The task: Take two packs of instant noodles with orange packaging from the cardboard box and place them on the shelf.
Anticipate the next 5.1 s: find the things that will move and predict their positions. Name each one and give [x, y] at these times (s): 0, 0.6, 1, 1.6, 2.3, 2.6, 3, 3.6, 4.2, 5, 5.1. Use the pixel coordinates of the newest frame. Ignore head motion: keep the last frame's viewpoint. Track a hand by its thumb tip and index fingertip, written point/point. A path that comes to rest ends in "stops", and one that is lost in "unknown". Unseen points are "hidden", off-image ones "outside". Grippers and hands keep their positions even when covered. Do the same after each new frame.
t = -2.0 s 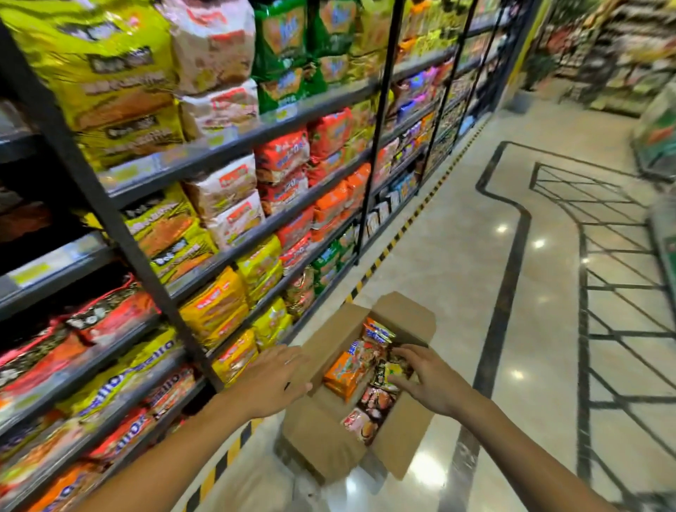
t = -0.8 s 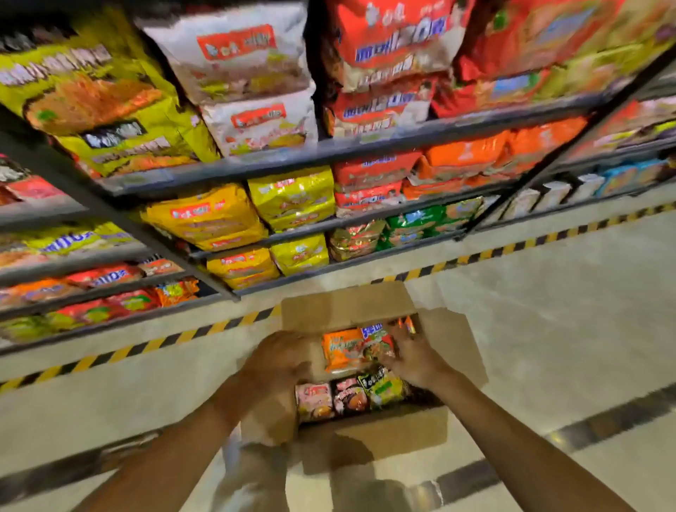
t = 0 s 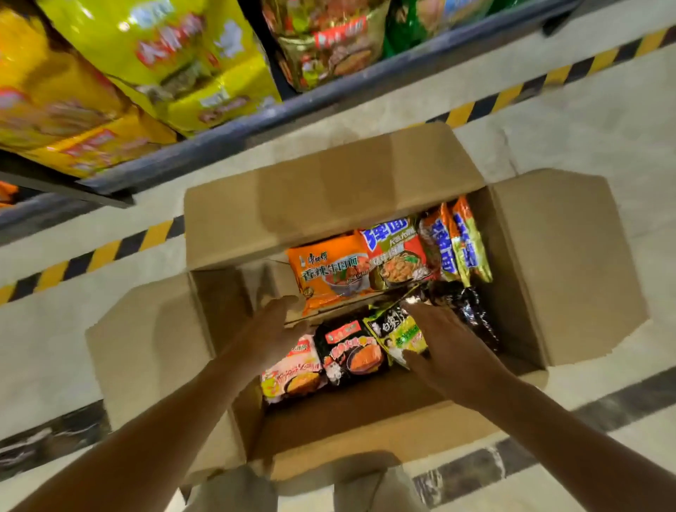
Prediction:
orange noodle pack: [331, 272] [321, 274] [272, 300] [260, 303] [233, 313] [81, 366] hidden hidden hidden hidden hidden
orange noodle pack: hidden hidden [329, 265] [319, 274] [356, 290] [374, 350] hidden hidden hidden hidden hidden
left hand: [308, 319]/[298, 295] [321, 296]/[305, 290] [271, 319]/[255, 309] [257, 322]/[241, 313] [225, 339]/[205, 325] [43, 445]/[34, 377] unknown
right hand: [403, 348]/[404, 297] [384, 344]/[389, 306] [355, 305]/[366, 269] [317, 292]/[347, 271] [362, 304]/[375, 299] [387, 384]/[401, 365] unknown

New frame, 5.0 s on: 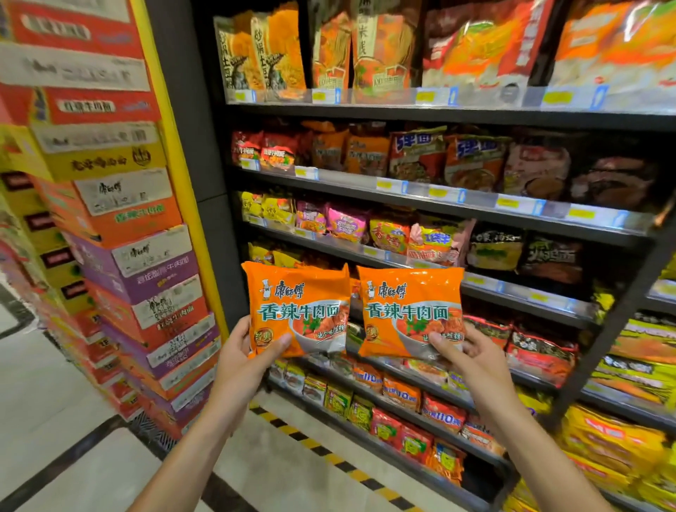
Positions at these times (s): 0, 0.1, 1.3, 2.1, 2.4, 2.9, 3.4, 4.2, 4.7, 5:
orange noodle pack: [298, 309] [299, 289] [297, 165] [323, 145] [321, 151] [319, 150] [317, 148] [317, 148] [317, 148] hidden
orange noodle pack: [410, 311] [405, 293] [359, 173] [372, 154] [371, 150] [364, 152] [360, 158] stops
left hand: [288, 336]/[275, 313] [293, 309]/[281, 290] [287, 173]/[286, 167] [313, 151]/[303, 152] [311, 159]/[304, 158] [313, 157]/[313, 152] [320, 163]/[322, 163] [312, 162]/[316, 158] [352, 175]/[362, 171] [425, 251]/[434, 244]
right hand: [432, 337]/[436, 318] [423, 311]/[426, 295] [359, 177]/[363, 174] [369, 154]/[372, 153] [367, 150]/[369, 149] [367, 159]/[371, 165] [359, 155]/[371, 157] [354, 163]/[361, 155] [389, 192]/[400, 178] [458, 277]/[484, 270]

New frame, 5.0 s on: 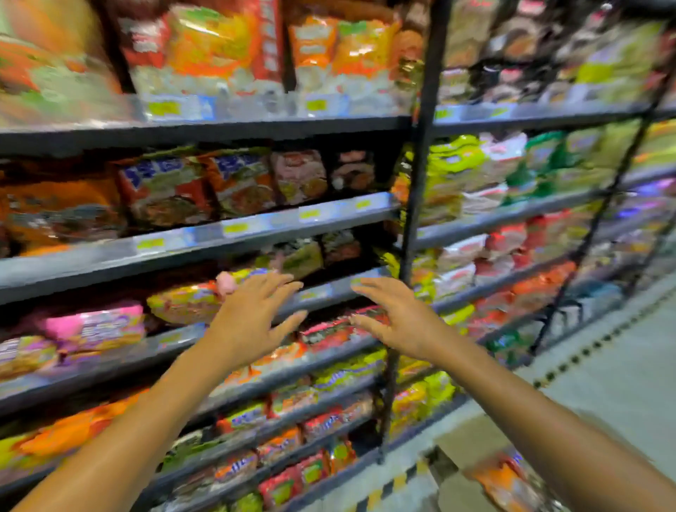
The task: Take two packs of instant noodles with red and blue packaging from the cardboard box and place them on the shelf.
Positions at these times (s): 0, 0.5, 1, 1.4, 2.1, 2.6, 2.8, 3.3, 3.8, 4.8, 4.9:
orange noodle pack: hidden [511, 490] [511, 490] [511, 490] [511, 490] [511, 490] [511, 490] [511, 490] [509, 495] [539, 484] [540, 484]
orange noodle pack: hidden hidden hidden hidden hidden [500, 464] [500, 464] [500, 464] [500, 464] [508, 476] [509, 475]
left hand: [302, 313]/[293, 294] [564, 432]/[526, 399] [583, 421]/[559, 398] [579, 395]/[557, 383] [579, 411]/[559, 414] [538, 486]/[526, 487] [529, 500]/[516, 494] [518, 511]/[504, 502] outside/[503, 505] [511, 494]/[495, 494] [510, 489]/[502, 493]
right hand: [356, 320]/[358, 294] [632, 465]/[617, 422] outside/[667, 425] [655, 407]/[646, 399] [610, 408]/[593, 395] [572, 472]/[564, 462] [559, 494]/[550, 479] [526, 489]/[522, 473] [517, 498]/[524, 488] [546, 493]/[545, 486] [546, 492]/[546, 486]

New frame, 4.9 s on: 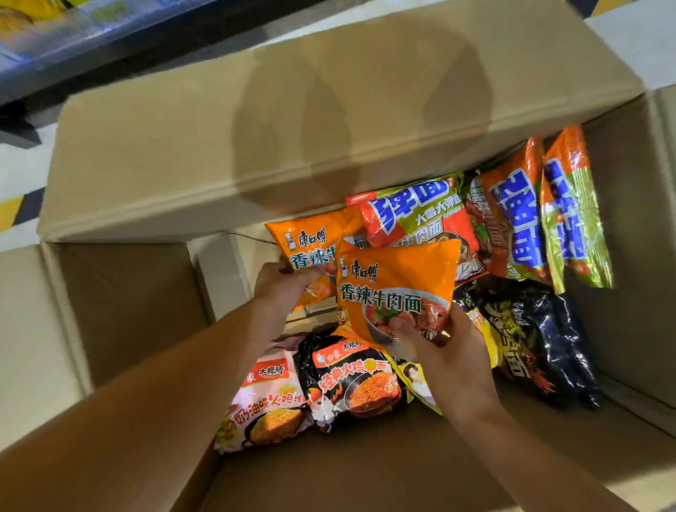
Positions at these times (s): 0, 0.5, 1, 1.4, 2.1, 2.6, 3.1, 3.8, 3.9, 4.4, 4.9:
orange noodle pack: [397, 295] [409, 312] hidden hidden hidden hidden hidden hidden hidden hidden hidden
orange noodle pack: [315, 251] [246, 284] hidden hidden hidden hidden hidden hidden hidden hidden hidden
left hand: [324, 266]/[301, 268] [271, 300]/[243, 286] unknown
right hand: [399, 322]/[415, 305] [412, 345]/[431, 322] unknown

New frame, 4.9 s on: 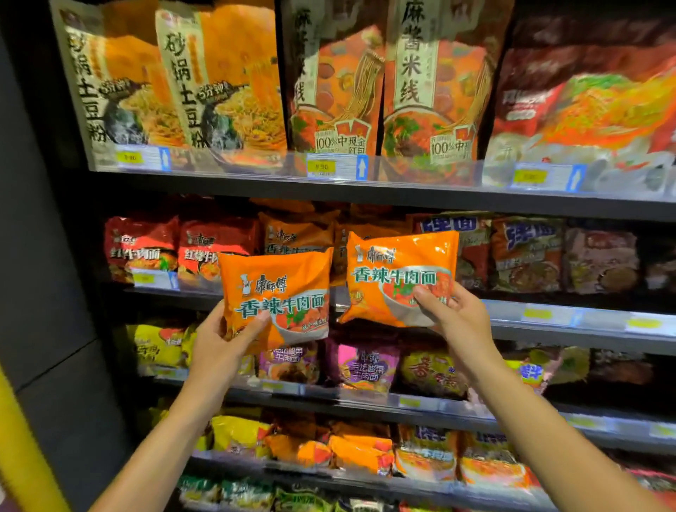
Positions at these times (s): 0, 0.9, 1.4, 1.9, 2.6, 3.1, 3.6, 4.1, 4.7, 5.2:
orange noodle pack: [400, 279] [370, 262] [374, 265] [371, 260] [370, 256] [372, 255] [376, 260] [376, 260] hidden hidden
orange noodle pack: [277, 297] [261, 258] [304, 250] [301, 249] [297, 253] [298, 252] [298, 252] [298, 252] hidden hidden
left hand: [266, 313]/[258, 294] [243, 265]/[238, 248] [280, 253]/[270, 250] [296, 281]/[294, 263] [313, 297]/[313, 266] [314, 291]/[317, 265] [340, 304]/[337, 276] outside unknown
right hand: [417, 290]/[418, 279] [376, 275]/[407, 262] [374, 278]/[404, 251] [363, 284]/[364, 263] [348, 286]/[354, 265] [341, 288]/[346, 265] [396, 329]/[400, 292] outside unknown

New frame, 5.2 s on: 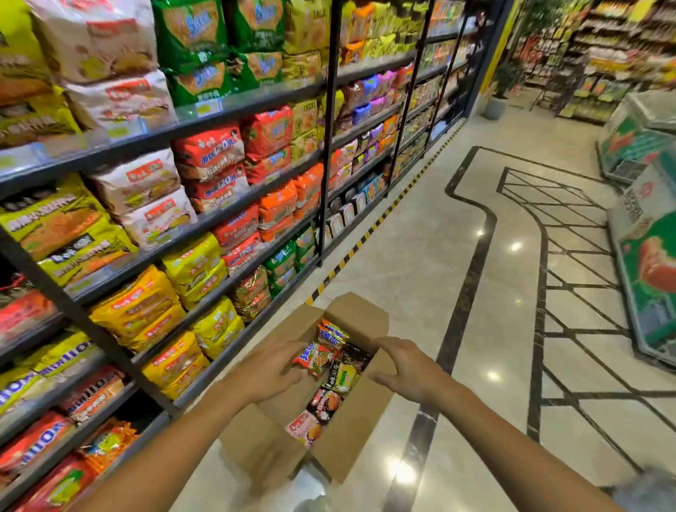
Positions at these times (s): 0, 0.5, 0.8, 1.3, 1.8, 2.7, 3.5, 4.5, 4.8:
red and blue noodle pack: [314, 358] [314, 358] [314, 358] [314, 358] [314, 358] [314, 358] [313, 357] [287, 333] [275, 310]
orange, green and blue noodle pack: [328, 338] [328, 338] [328, 338] [328, 338] [328, 338] [324, 340] [332, 338] [312, 309] [314, 277]
left hand: [307, 369]/[306, 341] [373, 334]/[359, 315] [386, 338]/[372, 319] [346, 316]/[332, 312] [317, 331]/[306, 333] [319, 380]/[308, 375] [313, 360]/[305, 367] [292, 341]/[283, 343] [281, 318]/[269, 321]
right hand: [368, 372]/[371, 339] [429, 318]/[420, 296] [437, 302]/[423, 288] [373, 295]/[364, 283] [349, 315]/[345, 307] [330, 352]/[328, 335] [338, 342]/[336, 339] [321, 304]/[320, 304] [322, 270]/[320, 270]

